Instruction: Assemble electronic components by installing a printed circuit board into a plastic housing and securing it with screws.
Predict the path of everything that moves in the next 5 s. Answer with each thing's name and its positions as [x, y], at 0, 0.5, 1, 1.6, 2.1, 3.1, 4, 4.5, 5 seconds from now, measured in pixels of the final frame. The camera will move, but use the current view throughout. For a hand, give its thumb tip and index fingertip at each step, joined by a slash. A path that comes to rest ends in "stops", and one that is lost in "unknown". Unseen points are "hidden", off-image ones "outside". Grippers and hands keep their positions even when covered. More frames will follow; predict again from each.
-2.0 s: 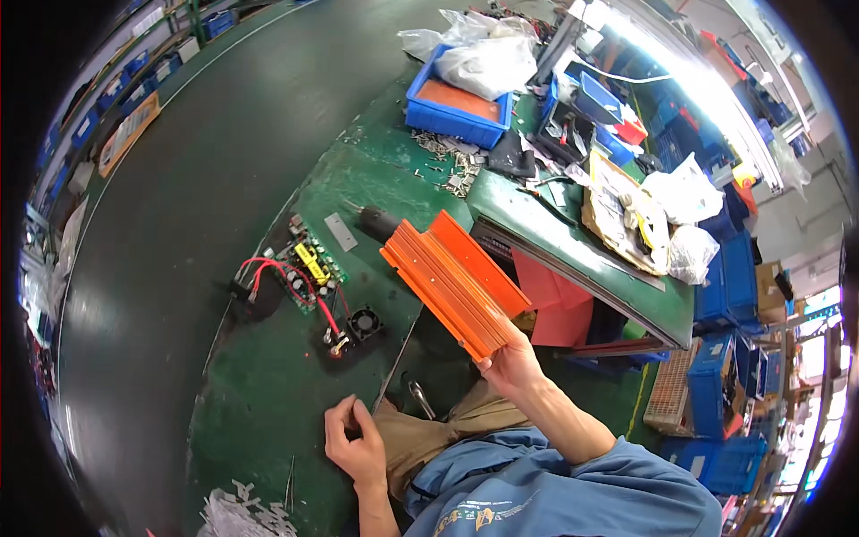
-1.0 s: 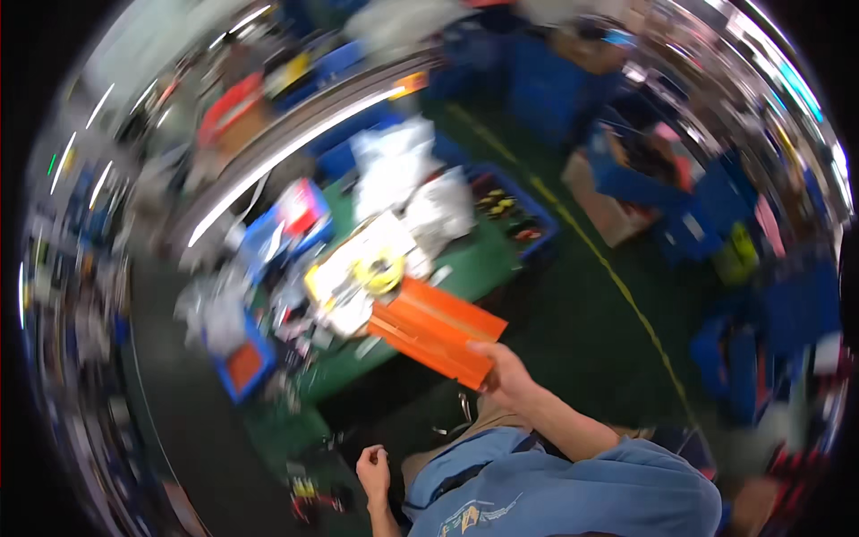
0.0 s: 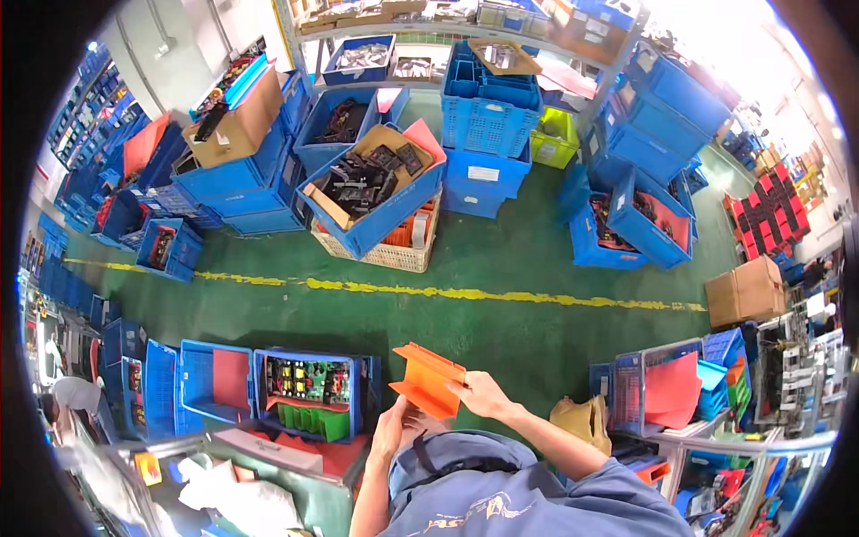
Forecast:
orange ribbed housing: [429, 380] [433, 239] [412, 235] hidden hidden hidden hidden hidden hidden
orange ribbed housing: hidden hidden hidden hidden [401, 239] [406, 409] outside outside outside
left hand: [396, 397]/[417, 410] [365, 342]/[369, 345] [473, 317]/[478, 321] [471, 336]/[476, 338] [487, 335]/[494, 334] [413, 436]/[409, 407] outside outside outside
right hand: [445, 382]/[445, 382] [446, 237]/[445, 235] [422, 230]/[421, 229] [402, 247]/[400, 245] [412, 239]/[410, 240] [437, 349]/[439, 374] outside outside outside

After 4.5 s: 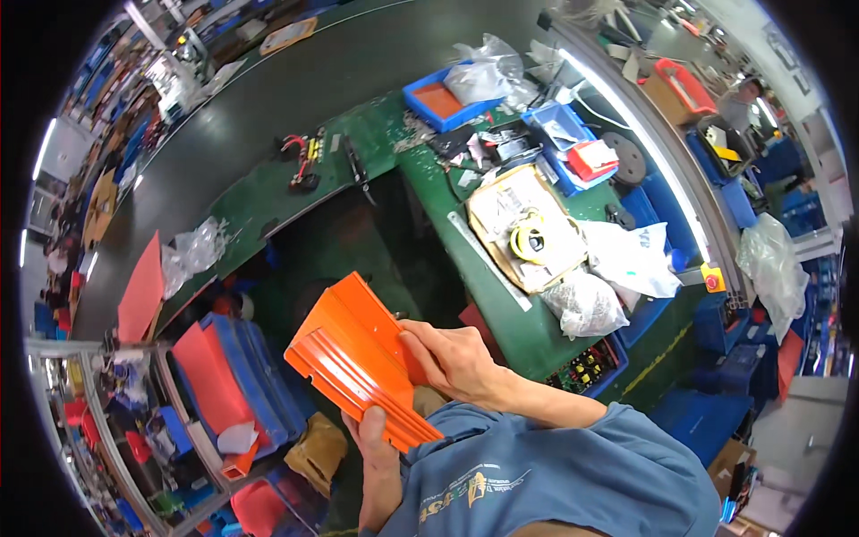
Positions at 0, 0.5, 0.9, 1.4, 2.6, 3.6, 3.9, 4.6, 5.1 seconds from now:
orange ribbed housing: [360, 360] [289, 317] [263, 287] [275, 211] [241, 180] [200, 177] [203, 195] [216, 219] [223, 231]
black-handled pliers: [452, 184] [452, 184] [452, 184] [452, 184] [275, 169] [220, 187] [229, 205] [250, 201] [228, 212]
left hand: [367, 408]/[360, 367] [266, 346]/[269, 329] [276, 322]/[243, 306] [282, 241]/[246, 225] [206, 187]/[228, 184] [199, 167]/[215, 152] [210, 175]/[220, 165] [209, 199]/[225, 184] [199, 214]/[221, 198]
right hand: [406, 344]/[400, 323] [442, 274]/[443, 264] [454, 208]/[467, 179] [452, 196]/[455, 174] [308, 139]/[285, 135] [258, 182]/[231, 173] [259, 204]/[234, 200] [269, 215]/[246, 212] [269, 216]/[239, 208]

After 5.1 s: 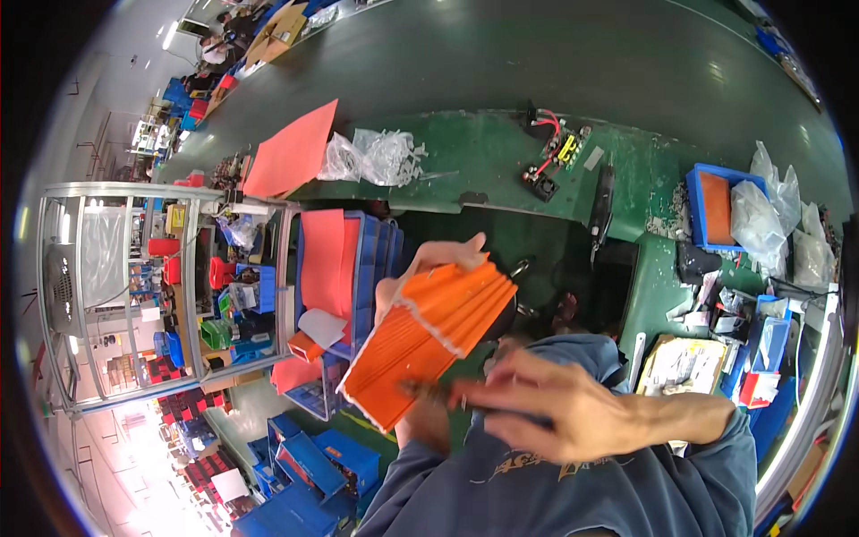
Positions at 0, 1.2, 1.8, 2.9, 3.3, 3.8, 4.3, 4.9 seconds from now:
orange ribbed housing: [423, 336] [454, 333] [524, 286] [503, 70] [476, 85] [434, 165] [440, 124] [440, 78]
circuit board with wired fan and end panels: [564, 149] [564, 149] [564, 149] [564, 149] [564, 149] [561, 159] [547, 158] [565, 113]
black-handled pliers: [446, 393] [666, 292] [666, 291] [666, 291] [666, 291] hidden hidden hidden
left hand: [394, 276]/[434, 265] [463, 302]/[520, 290] [492, 345]/[504, 255] [472, 54]/[506, 69] [456, 74]/[465, 82] [404, 148]/[417, 149] [410, 108]/[420, 117] [416, 59]/[435, 73]
right hand: [492, 423]/[461, 383] [658, 308]/[672, 284] [547, 261]/[560, 245] [529, 76]/[538, 73] [573, 87]/[568, 109] [537, 163]/[582, 156] [525, 155]/[567, 146] [576, 111]/[555, 99]

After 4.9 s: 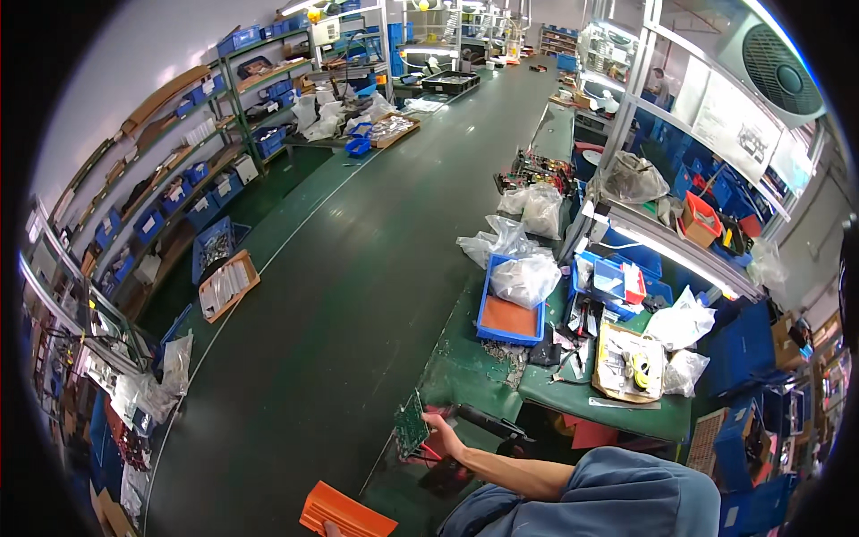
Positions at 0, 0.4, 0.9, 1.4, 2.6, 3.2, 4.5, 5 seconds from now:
orange ribbed housing: [346, 514] [359, 514] [389, 507] [381, 529] [387, 523] [389, 522] [433, 503] [420, 478]
circuit board with wired fan and end panels: [411, 424] [405, 431] [426, 470] [425, 489] [417, 486] [417, 485] [435, 504] [420, 474]
left hand: [323, 527]/[330, 513] [334, 530]/[330, 505] outside/[355, 495] outside/[352, 501] outside/[361, 495] outside/[368, 494] [379, 498]/[412, 469] [388, 487]/[408, 472]
right hand: [420, 417]/[396, 426] [422, 466]/[376, 421] [465, 523]/[389, 406] outside/[381, 427] outside/[379, 433] [452, 536]/[385, 431] [408, 463]/[417, 444] [436, 458]/[438, 454]

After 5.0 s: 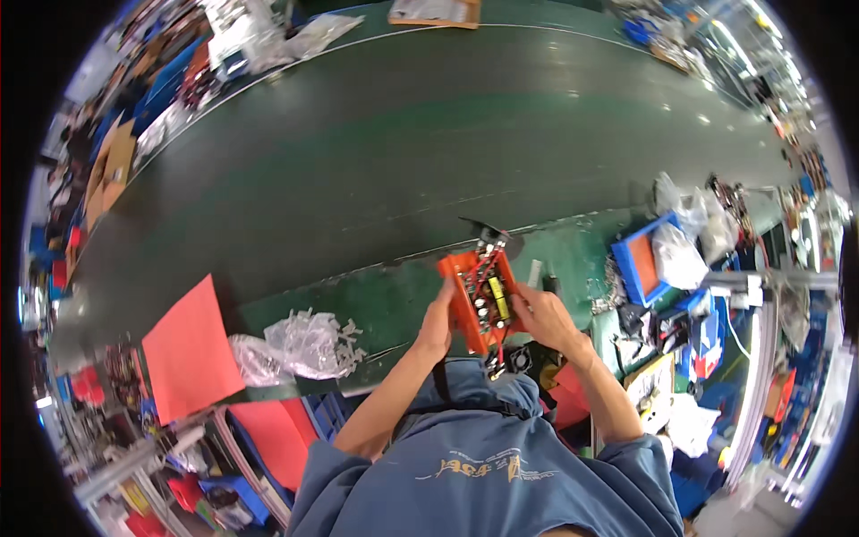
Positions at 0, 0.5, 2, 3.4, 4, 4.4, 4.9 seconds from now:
orange ribbed housing: [481, 301] [460, 319] [459, 322] [452, 320] stops
circuit board with wired fan and end panels: [487, 298] [460, 320] [458, 318] [452, 319] stops
left hand: [442, 280]/[468, 284] [411, 427]/[415, 428] [376, 416]/[370, 410] [435, 355]/[433, 350] stops
right hand: [511, 299]/[514, 297] [477, 310]/[463, 300] [530, 322]/[533, 308] [569, 311]/[574, 310] [464, 361]/[463, 353] [456, 356]/[461, 351] [455, 356]/[462, 355]

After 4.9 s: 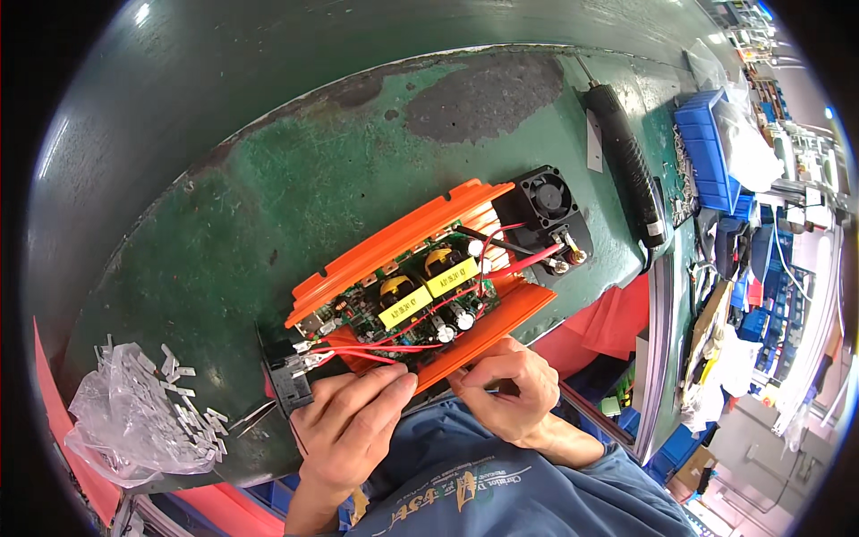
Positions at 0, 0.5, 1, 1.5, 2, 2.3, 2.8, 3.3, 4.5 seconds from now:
orange ribbed housing: [420, 290] [418, 291] [417, 290] [434, 287] [434, 278] [430, 298] [409, 293] [420, 296] [419, 296]
circuit board with wired fan and end panels: [417, 295] [414, 294] [416, 292] [423, 291] [428, 281] [429, 299] [409, 290] stops
left hand: [397, 394]/[405, 379] [395, 392]/[403, 374] [399, 392]/[402, 376] [391, 384]/[399, 373] [381, 367]/[384, 357] [381, 378]/[374, 363] [353, 384]/[341, 370] [366, 381]/[362, 374] [369, 386]/[366, 379]
right hand: [442, 373]/[468, 375] [444, 368]/[466, 351] [443, 366]/[466, 335] [454, 356]/[477, 330] [675, 173]/[676, 168] [644, 155]/[645, 156] [612, 266]/[623, 254] [424, 373]/[434, 371] [416, 372]/[451, 363]

